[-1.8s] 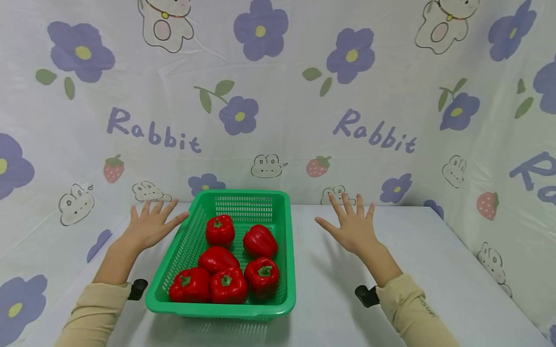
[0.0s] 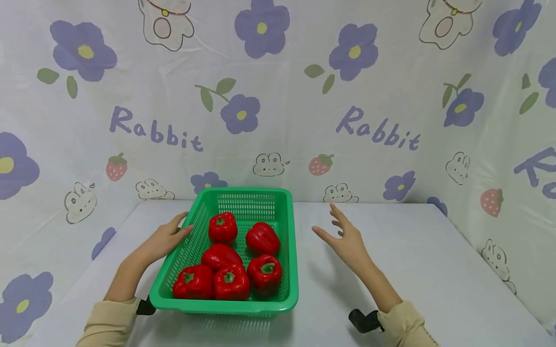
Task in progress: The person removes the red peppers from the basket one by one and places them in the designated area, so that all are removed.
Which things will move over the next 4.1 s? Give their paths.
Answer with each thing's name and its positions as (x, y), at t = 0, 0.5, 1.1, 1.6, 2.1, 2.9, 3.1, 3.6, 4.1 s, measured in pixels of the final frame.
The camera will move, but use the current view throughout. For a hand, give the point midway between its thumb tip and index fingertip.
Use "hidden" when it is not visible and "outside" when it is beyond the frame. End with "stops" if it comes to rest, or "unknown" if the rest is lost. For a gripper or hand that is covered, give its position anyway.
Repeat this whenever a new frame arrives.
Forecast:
right hand: (324, 211) (316, 214) (305, 218) (292, 221) (276, 224) (249, 241) (246, 246) (239, 257) (237, 264)

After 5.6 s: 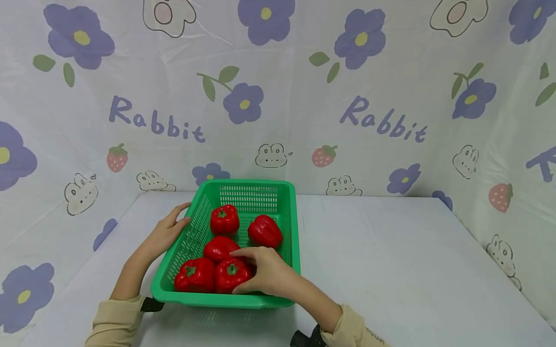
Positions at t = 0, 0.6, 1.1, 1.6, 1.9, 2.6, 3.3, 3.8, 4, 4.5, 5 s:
red bell pepper: (233, 275) (238, 263) (252, 248) (272, 226) (288, 217) (313, 211) (327, 218) (332, 224) (334, 225) (335, 228) (336, 230)
right hand: (239, 262) (246, 249) (260, 234) (282, 216) (296, 208) (322, 203) (333, 209) (337, 214) (337, 215) stops

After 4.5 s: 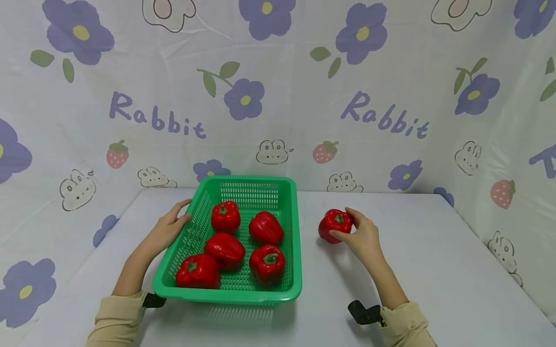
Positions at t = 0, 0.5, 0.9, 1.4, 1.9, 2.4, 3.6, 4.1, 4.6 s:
right hand: (339, 215) (339, 216) (337, 215) (337, 215) (337, 212) (334, 206) (295, 207) (276, 212) (254, 223)

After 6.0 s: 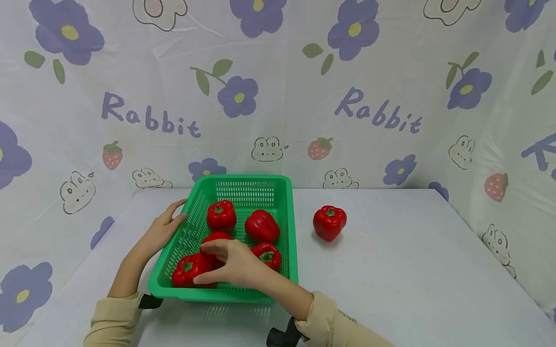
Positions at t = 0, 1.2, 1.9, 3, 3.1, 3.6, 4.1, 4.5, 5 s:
red bell pepper: (194, 272) (194, 271) (194, 272) (199, 260) (201, 258) (210, 252) (224, 240) (248, 226) (282, 207)
right hand: (211, 252) (207, 254) (206, 259) (213, 243) (215, 240) (225, 235) (241, 223) (262, 213) (293, 199)

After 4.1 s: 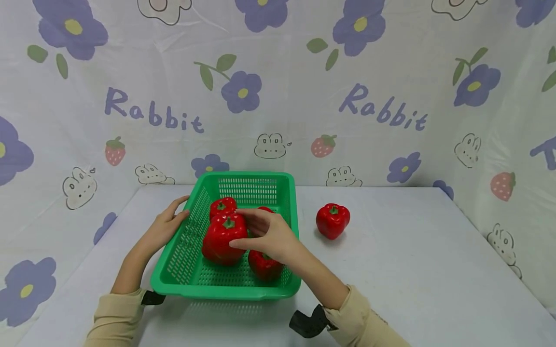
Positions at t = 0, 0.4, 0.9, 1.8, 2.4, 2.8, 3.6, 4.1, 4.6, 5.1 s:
red bell pepper: (227, 237) (249, 225) (283, 207) (342, 197) (362, 201) (369, 208) (369, 223) stops
right hand: (244, 220) (265, 210) (296, 196) (351, 187) (370, 191) (377, 199) (375, 212) (374, 214) (374, 212) (375, 207)

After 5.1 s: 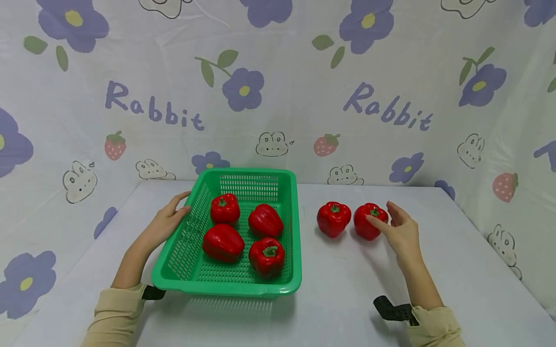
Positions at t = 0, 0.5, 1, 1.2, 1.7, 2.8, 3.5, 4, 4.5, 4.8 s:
right hand: (376, 204) (371, 195) (353, 191) (341, 191) (311, 193) (261, 205) (243, 215) (236, 209) (233, 208) (231, 214)

